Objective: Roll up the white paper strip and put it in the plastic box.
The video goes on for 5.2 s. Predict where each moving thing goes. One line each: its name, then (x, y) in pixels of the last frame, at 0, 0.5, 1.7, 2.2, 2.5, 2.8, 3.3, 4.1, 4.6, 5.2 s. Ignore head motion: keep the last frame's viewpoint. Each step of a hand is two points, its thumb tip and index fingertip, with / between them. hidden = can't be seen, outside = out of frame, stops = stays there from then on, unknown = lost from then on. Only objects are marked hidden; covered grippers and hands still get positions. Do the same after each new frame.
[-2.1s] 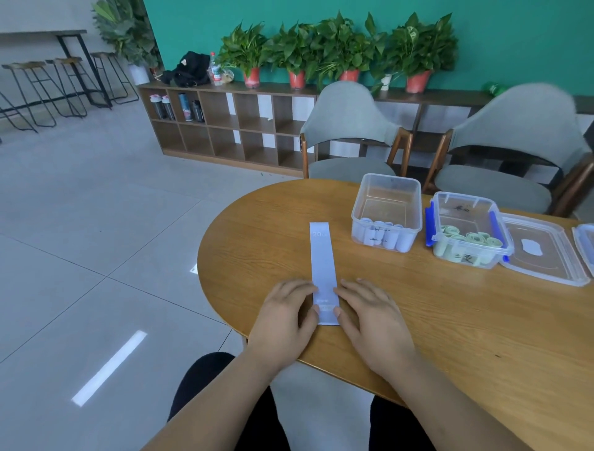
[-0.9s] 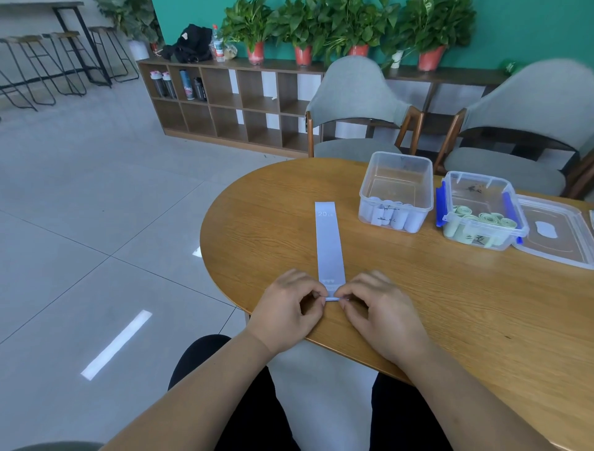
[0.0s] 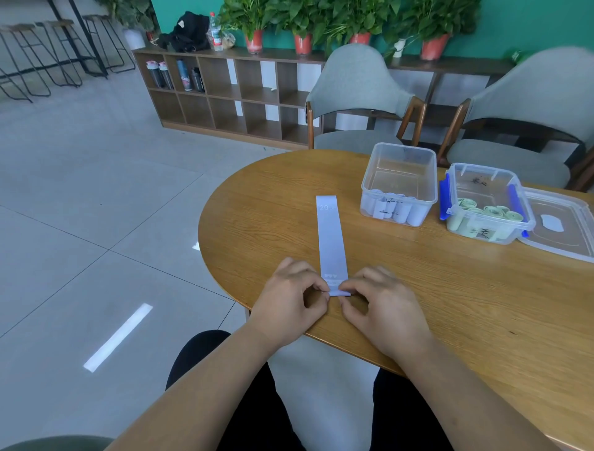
left hand: (324, 294)/(327, 289) (325, 293)/(327, 291) (323, 287)/(327, 282) (324, 285)/(325, 280) (324, 284)/(325, 278) (327, 286)/(328, 283) (324, 288)/(324, 280) (324, 282)/(326, 281) (326, 289)/(325, 282) (325, 283)/(326, 277)
right hand: (344, 299)/(345, 291) (345, 295)/(345, 295) (348, 291)/(345, 284) (349, 286)/(346, 281) (350, 284)/(347, 280) (350, 286)/(348, 283) (348, 287)/(346, 277) (349, 284)/(345, 276) (346, 289)/(348, 283) (349, 289)/(348, 272)

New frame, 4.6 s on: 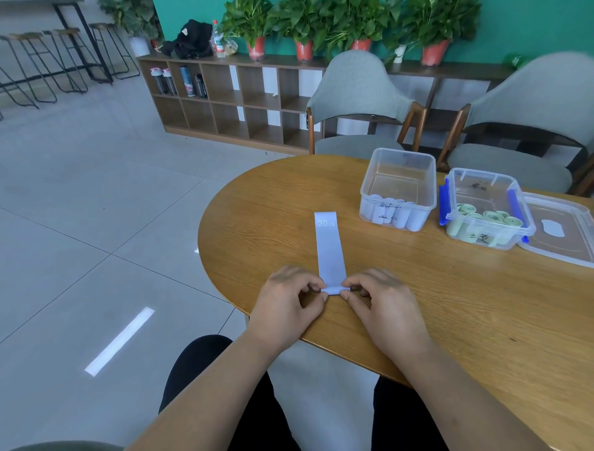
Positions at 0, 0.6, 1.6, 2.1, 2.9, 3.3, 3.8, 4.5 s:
left hand: (324, 295)/(323, 288) (323, 289)/(324, 283) (322, 280)/(325, 278) (320, 276)/(326, 270) (321, 281)/(323, 274) (324, 279)/(323, 271) stops
right hand: (345, 295)/(346, 289) (347, 295)/(347, 277) (347, 277)/(343, 269) (346, 278)/(345, 268) (346, 273)/(345, 265) (349, 276)/(346, 266) stops

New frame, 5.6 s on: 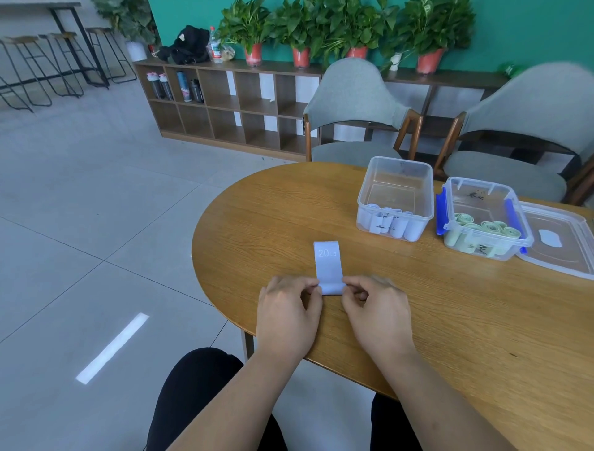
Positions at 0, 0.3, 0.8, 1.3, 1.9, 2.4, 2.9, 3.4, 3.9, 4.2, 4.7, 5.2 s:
white paper strip: (329, 270) (331, 270) (331, 272) (331, 271) (333, 273) (334, 275) (334, 280) (334, 285) (333, 279) (333, 275) (331, 271) (347, 268)
left hand: (316, 290)/(318, 283) (317, 289)/(318, 286) (317, 290)/(318, 279) (318, 291)/(319, 279) (319, 291)/(320, 280) (321, 292)/(321, 278) (320, 291)/(320, 280) (319, 291)/(320, 280) (320, 291)/(324, 274) (321, 284)/(325, 269) (322, 271)/(322, 265) (335, 263)/(325, 258)
right hand: (348, 289)/(343, 280) (346, 289)/(344, 285) (346, 292)/(345, 284) (347, 291)/(345, 277) (347, 292)/(345, 279) (346, 289)/(345, 278) (347, 287)/(346, 279) (344, 291)/(343, 278) (345, 287)/(346, 271) (346, 279)/(348, 269) (342, 277)/(332, 263) (351, 279)/(349, 267)

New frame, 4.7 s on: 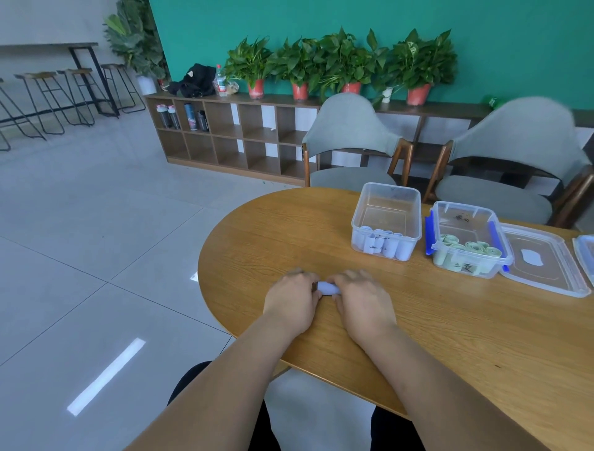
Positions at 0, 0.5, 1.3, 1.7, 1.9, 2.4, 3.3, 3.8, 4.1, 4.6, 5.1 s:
white paper strip: (328, 288) (341, 285) (377, 272) (374, 244) (372, 234) (375, 206) (360, 225) stops
left hand: (319, 289)/(320, 283) (331, 280)/(322, 276) (378, 281)/(367, 266) (377, 264)/(371, 242) (372, 250)/(370, 230) (365, 225)/(363, 195) (377, 229)/(360, 205) stops
right hand: (338, 294)/(328, 281) (346, 295)/(344, 284) (378, 293)/(382, 272) (378, 252)/(374, 229) (376, 239)/(373, 226) (379, 203)/(376, 196) (363, 221)/(362, 218) (361, 221)/(366, 219) (363, 221)/(371, 222) (368, 219)/(371, 223) (372, 223)/(372, 223)

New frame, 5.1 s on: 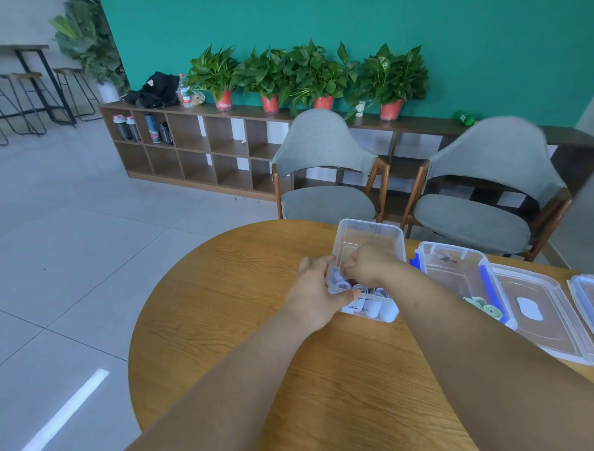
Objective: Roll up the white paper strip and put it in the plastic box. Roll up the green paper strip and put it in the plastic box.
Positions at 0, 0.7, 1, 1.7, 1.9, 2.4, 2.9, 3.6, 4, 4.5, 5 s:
left hand: (358, 291)/(332, 252) (361, 286)/(339, 244) (390, 302)/(368, 249) outside outside outside outside outside outside outside (417, 342)/(427, 341)
right hand: (351, 274)/(351, 273) (370, 260)/(364, 270) (408, 271)/(399, 283) outside outside outside outside outside outside outside (464, 349)/(464, 354)

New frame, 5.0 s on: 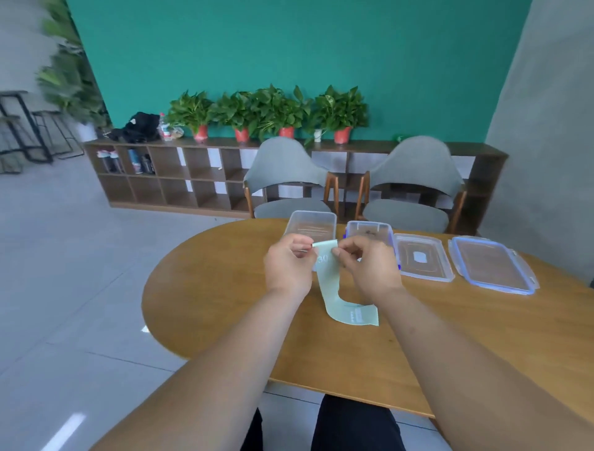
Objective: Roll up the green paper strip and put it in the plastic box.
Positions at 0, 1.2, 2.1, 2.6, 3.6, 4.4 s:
green paper strip: (334, 299) (258, 296) (252, 295) (250, 293) stops
left hand: (313, 250)/(314, 243) (218, 275)/(220, 265) (232, 296)/(241, 281) (235, 311)/(238, 290) (242, 332)/(242, 326) (241, 332)/(241, 326)
right hand: (337, 251)/(337, 253) (262, 258)/(257, 255) (256, 285)/(251, 277) (260, 303)/(253, 292) (257, 332)/(252, 324) (257, 326)/(252, 324)

